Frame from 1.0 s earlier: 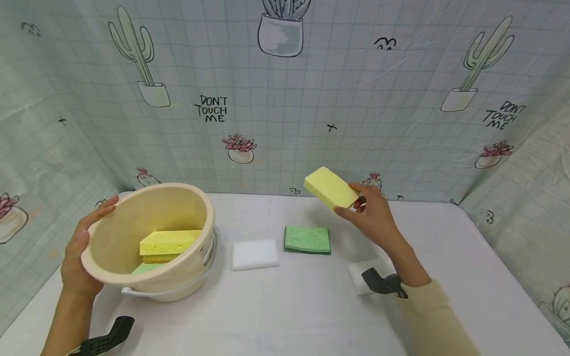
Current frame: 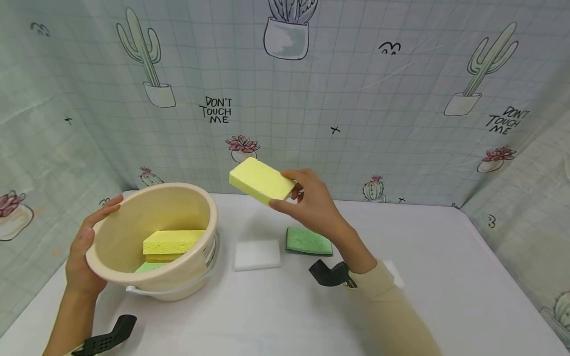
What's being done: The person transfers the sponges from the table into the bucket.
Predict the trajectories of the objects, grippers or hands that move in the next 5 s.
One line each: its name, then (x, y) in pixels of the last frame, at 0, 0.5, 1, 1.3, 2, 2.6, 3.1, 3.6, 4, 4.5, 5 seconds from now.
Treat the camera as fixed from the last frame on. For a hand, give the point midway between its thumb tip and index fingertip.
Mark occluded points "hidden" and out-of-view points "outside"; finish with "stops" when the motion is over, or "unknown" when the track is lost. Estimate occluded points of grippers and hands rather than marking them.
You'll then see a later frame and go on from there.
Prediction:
yellow sponge: (261, 182) (226, 183) (181, 195) (168, 202) (159, 209) (165, 228) (173, 235) stops
right hand: (274, 190) (240, 191) (198, 202) (185, 205) (174, 210) (175, 210) (202, 199) (254, 198) (289, 211) (311, 230) (320, 242)

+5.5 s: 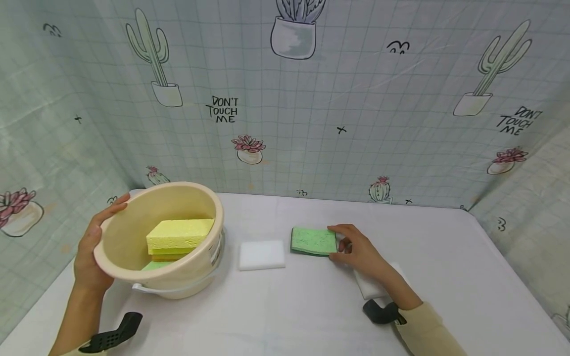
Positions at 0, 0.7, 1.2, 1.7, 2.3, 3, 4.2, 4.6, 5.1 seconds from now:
green scouring sponge: (314, 241) (315, 241) (311, 238) (300, 225) (282, 212) (241, 201) (171, 209) (169, 212) (171, 219)
right hand: (328, 243) (328, 245) (327, 243) (316, 229) (299, 216) (263, 205) (193, 208) (188, 212) (189, 217)

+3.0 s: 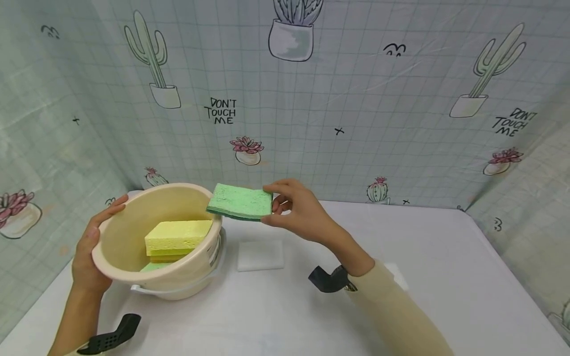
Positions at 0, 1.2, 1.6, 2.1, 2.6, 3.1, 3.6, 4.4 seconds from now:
green scouring sponge: (240, 203) (170, 211) (168, 214) (170, 221) (177, 226) stops
right hand: (261, 206) (192, 209) (187, 214) (187, 218) (194, 206) (233, 219) (270, 238) (276, 254)

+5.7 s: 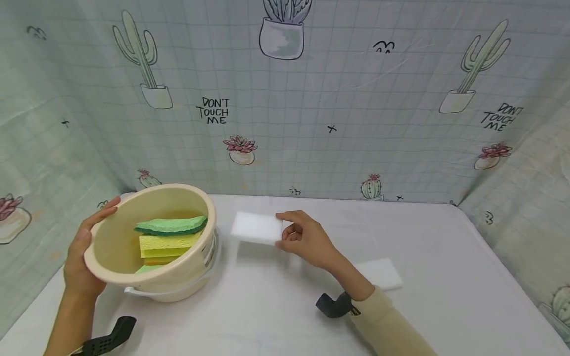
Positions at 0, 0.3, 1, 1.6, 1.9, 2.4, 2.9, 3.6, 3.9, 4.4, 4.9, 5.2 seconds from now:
white sponge: (256, 227) (246, 213) (207, 199) (161, 217) (159, 228) (162, 242) (162, 257) stops
right hand: (274, 232) (266, 219) (233, 203) (185, 214) (180, 223) (175, 229) (206, 218) (320, 228) (359, 248) (393, 266) (392, 273) (391, 275)

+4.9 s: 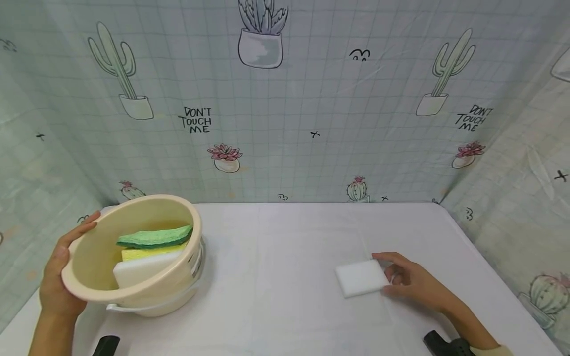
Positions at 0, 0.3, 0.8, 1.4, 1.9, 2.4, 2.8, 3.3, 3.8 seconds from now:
white sponge: (362, 278) (362, 277) (356, 268) (309, 245) (259, 227) (206, 215) (164, 215) (149, 218) (147, 228)
right hand: (378, 273) (377, 275) (373, 266) (328, 243) (280, 226) (228, 213) (189, 211) (170, 212) (162, 217)

